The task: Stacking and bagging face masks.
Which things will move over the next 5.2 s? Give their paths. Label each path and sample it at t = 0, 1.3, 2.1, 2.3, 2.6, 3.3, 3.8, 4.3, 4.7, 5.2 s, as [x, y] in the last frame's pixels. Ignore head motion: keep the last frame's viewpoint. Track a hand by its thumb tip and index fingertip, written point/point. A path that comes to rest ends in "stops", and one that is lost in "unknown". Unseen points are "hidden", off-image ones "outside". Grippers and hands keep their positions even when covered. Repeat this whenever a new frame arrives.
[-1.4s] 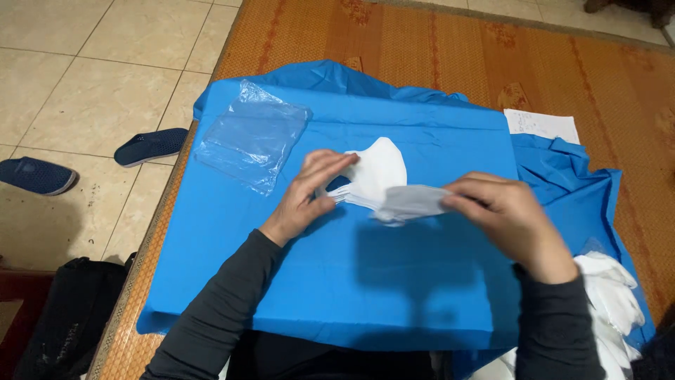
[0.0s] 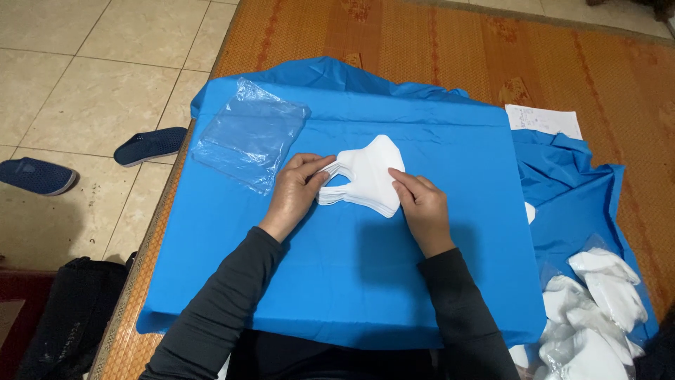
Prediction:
stack of white face masks: [367, 179] [385, 198] [358, 237] [356, 237] [357, 242] [353, 250] [353, 254] [351, 256] [337, 259] [341, 241]
clear plastic bag: [251, 138] [251, 138] [251, 138] [251, 138] [251, 138] [251, 138] [251, 138] [257, 138] [331, 169] [349, 165]
left hand: [327, 176]/[335, 158] [371, 216]/[368, 185] [355, 254]/[351, 226] [351, 255]/[348, 224] [352, 255]/[350, 230] [335, 286]/[327, 223] [309, 285]/[305, 237] [230, 140]/[226, 135] [321, 193]/[321, 188] [333, 190]/[332, 185]
right hand: [395, 184]/[389, 168] [387, 220]/[404, 171] [355, 269]/[385, 215] [354, 271]/[387, 220] [352, 275]/[378, 220] [378, 263]/[378, 226] [376, 257]/[376, 228] [377, 259]/[375, 230] [364, 262]/[359, 227] [357, 239]/[363, 199]

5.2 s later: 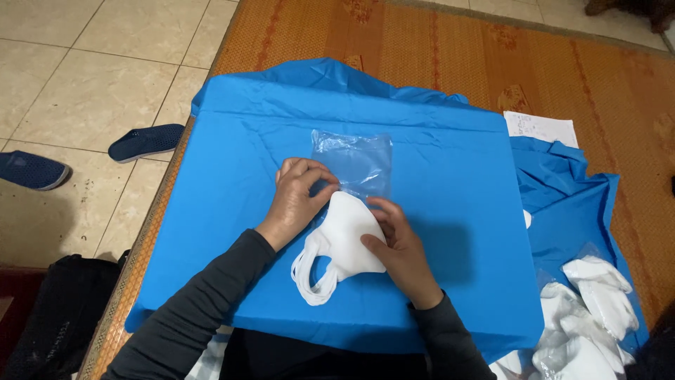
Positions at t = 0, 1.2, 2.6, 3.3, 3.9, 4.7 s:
stack of white face masks: [343, 241] [346, 224] [347, 166] [334, 146] [344, 155] [347, 156]
clear plastic bag: [352, 165] [358, 162] [346, 151] [335, 151] [343, 161] [344, 163]
left hand: [335, 189]/[335, 184] [333, 211]/[328, 191] [310, 195]/[318, 180] [310, 201]/[313, 183] [330, 201]/[347, 180] [335, 200]/[334, 166]
right hand: [359, 239]/[366, 199] [358, 235]/[361, 198] [361, 183]/[329, 146] [342, 166]/[330, 127] [351, 202]/[350, 167] [350, 211]/[353, 174]

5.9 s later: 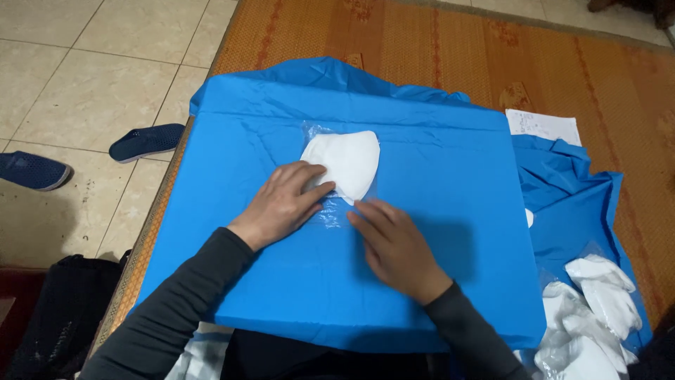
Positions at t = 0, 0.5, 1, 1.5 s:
left hand: [320, 203]/[330, 184] [324, 216]/[317, 204] [317, 188]/[303, 185] [325, 186]/[307, 163]
right hand: [369, 239]/[345, 213] [371, 225]/[361, 215] [374, 187]/[375, 188] [387, 187]/[385, 171]

